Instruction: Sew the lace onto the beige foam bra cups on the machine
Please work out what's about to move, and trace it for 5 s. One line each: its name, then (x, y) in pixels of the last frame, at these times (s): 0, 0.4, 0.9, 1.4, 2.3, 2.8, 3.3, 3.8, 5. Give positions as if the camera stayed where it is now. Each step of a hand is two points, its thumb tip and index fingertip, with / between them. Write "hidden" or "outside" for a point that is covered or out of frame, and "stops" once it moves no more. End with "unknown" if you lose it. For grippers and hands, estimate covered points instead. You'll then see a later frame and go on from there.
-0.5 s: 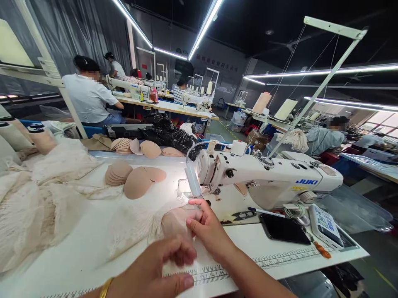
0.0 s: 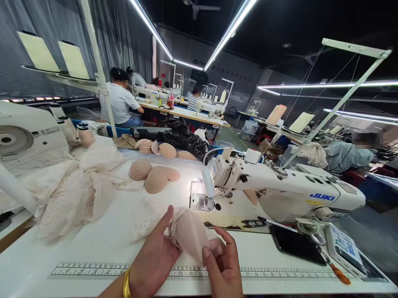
beige foam bra cup with white lace attached: (190, 234) (194, 233) (198, 234) (202, 251) (204, 216) (203, 217) (203, 212) (204, 210) (211, 207)
left hand: (179, 207)/(187, 213) (187, 212)/(193, 215) (195, 210)/(197, 216) (205, 277)/(205, 275) (195, 227)/(192, 230) (193, 225)/(192, 228) (192, 213)/(194, 217) (188, 209)/(194, 214) (203, 201)/(205, 209)
right hand: (209, 245)/(213, 229) (210, 242)/(217, 222) (209, 241)/(216, 222) (210, 248)/(211, 217) (214, 209)/(206, 209) (216, 209)/(206, 209) (218, 212)/(208, 211) (215, 221)/(209, 225) (221, 206)/(213, 202)

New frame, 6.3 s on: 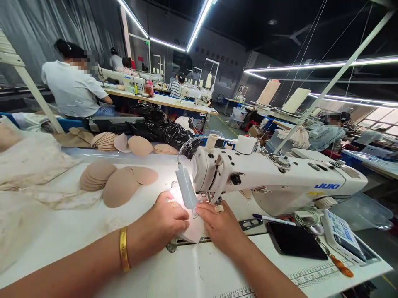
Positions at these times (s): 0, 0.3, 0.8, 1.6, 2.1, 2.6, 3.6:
beige foam bra cup with white lace attached: (192, 226) (191, 223) (191, 221) (191, 218) (182, 209) (180, 199) (172, 191)
left hand: (173, 221)/(178, 232) (171, 217)/(174, 227) (172, 218)/(175, 229) (171, 216)/(176, 225) (174, 228)/(179, 235) (179, 208)/(183, 214) outside/(130, 267)
right hand: (208, 217)/(194, 211) (209, 216)/(194, 211) (212, 211)/(202, 207) (209, 213)/(201, 209) (206, 224)/(196, 228) (206, 219)/(193, 213) unknown

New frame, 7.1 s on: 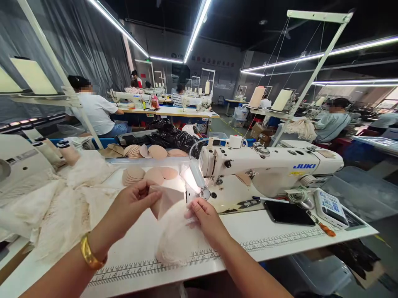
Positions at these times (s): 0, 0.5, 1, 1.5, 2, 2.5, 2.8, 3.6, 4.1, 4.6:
sheer white lace piece: (178, 236) (172, 256) (179, 211) (190, 207) (189, 203) (186, 199) (187, 196) (188, 194) (188, 197) (176, 207)
beige foam bra cup: (164, 199) (164, 259) (179, 204) (190, 204) (193, 201) (191, 198) (191, 195) (193, 194) (193, 197) (181, 206)
left hand: (161, 189)/(159, 191) (185, 232)/(189, 197) (169, 206)/(167, 210) (187, 205)/(189, 212) (192, 205)/(195, 209) (199, 209)/(199, 208) (198, 203)/(200, 204) (192, 196)/(200, 200) (190, 195)/(199, 195) (198, 261)/(205, 241)
right hand: (191, 199)/(189, 209) (187, 230)/(178, 225) (195, 208)/(186, 211) (204, 205)/(197, 211) (212, 205)/(202, 207) (213, 206)/(202, 207) (211, 203)/(203, 203) (212, 203)/(204, 202) (211, 201)/(204, 200) (189, 209)/(191, 199)

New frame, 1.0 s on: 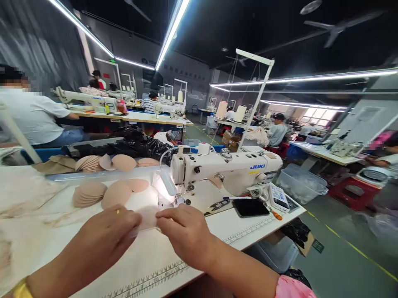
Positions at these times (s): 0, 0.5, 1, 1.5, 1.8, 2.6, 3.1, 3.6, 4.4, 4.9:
sheer white lace piece: (148, 228) (162, 222) (161, 218) (158, 214) (159, 210) (160, 207) (160, 211) (145, 224) (142, 249) (148, 246)
beige foam bra cup: (147, 220) (161, 218) (164, 214) (162, 212) (163, 209) (165, 207) (165, 210) (149, 223) (144, 252) (151, 246)
left hand: (135, 225)/(134, 231) (158, 221)/(161, 227) (164, 219)/(168, 223) (172, 221)/(172, 221) (171, 215)/(173, 216) (165, 209)/(173, 212) (162, 208)/(172, 207) (169, 279)/(177, 255) (134, 230)/(145, 225) (140, 225)/(150, 223)
right hand: (165, 221)/(155, 227) (178, 217)/(170, 225) (186, 215)/(176, 219) (186, 216)/(176, 219) (185, 213)/(176, 214) (186, 213)/(178, 214) (185, 211)/(177, 211) (159, 223)/(162, 212) (156, 246)/(169, 217) (162, 239)/(175, 215)

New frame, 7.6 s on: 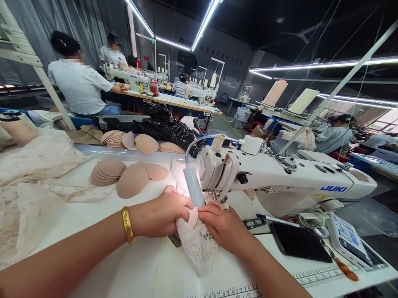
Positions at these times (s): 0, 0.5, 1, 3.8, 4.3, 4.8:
sheer white lace piece: (197, 242) (196, 234) (194, 229) (189, 210) stops
left hand: (174, 220)/(175, 232) (169, 219)/(176, 225) (180, 218)/(180, 223) unknown
right hand: (208, 218)/(196, 220) (211, 219)/(201, 223) (215, 207)/(207, 207) (210, 208)/(208, 209) stops

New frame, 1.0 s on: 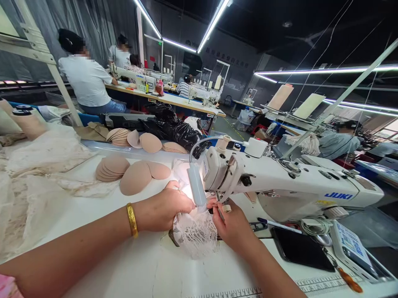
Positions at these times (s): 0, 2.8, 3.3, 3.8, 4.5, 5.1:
sheer white lace piece: (195, 229) (190, 210) (188, 211) (188, 211) (190, 213) (187, 199)
beige foam bra cup: (192, 218) (190, 212) (187, 213) (187, 214) (189, 215) (186, 201)
right hand: (217, 208)/(209, 208) (212, 209)/(210, 210) (213, 208)/(209, 207) (212, 209)/(208, 207) (208, 225)/(201, 232) (208, 215)/(198, 211)

